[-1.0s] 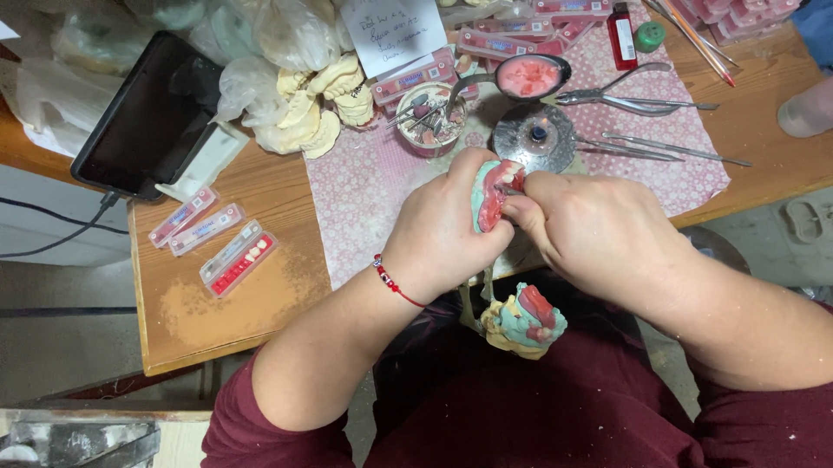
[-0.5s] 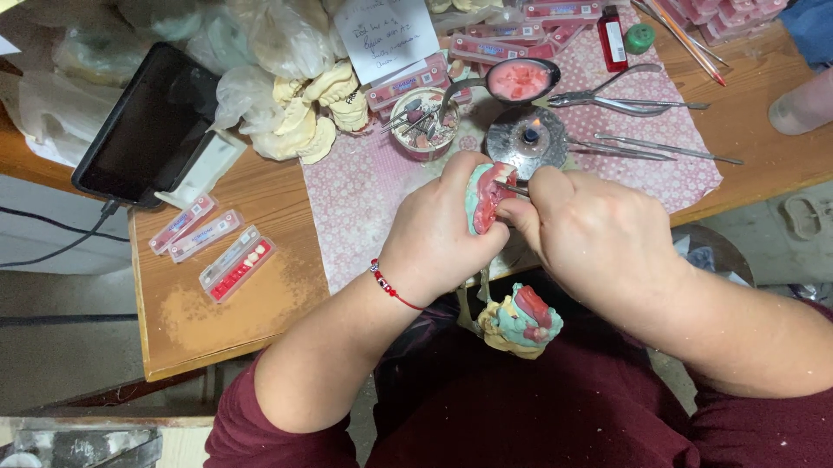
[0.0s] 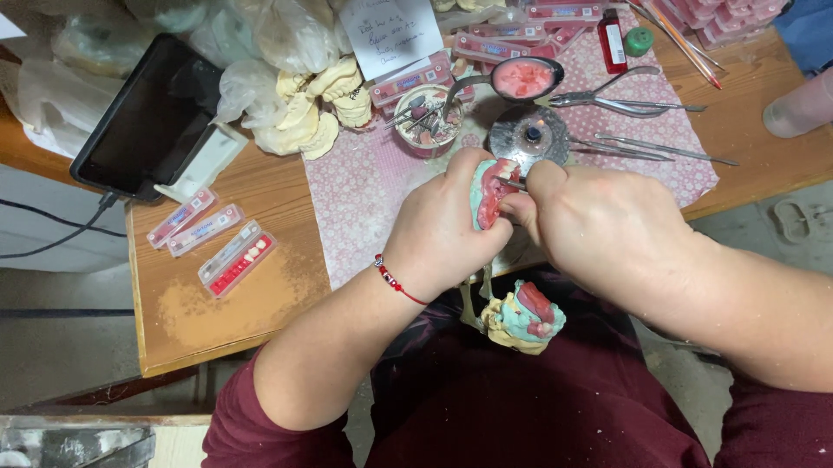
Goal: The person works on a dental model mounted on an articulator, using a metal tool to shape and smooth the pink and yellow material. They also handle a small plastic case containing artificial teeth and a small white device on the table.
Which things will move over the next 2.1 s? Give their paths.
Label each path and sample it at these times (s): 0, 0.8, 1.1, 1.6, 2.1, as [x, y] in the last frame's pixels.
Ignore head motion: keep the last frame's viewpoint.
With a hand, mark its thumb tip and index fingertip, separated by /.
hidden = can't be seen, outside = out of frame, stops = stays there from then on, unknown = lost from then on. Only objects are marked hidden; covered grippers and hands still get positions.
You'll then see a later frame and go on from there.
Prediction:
right hand: [510, 200]/[554, 195] [508, 197]/[554, 202] [508, 199]/[547, 196] [506, 200]/[535, 201] [500, 194]/[543, 196]

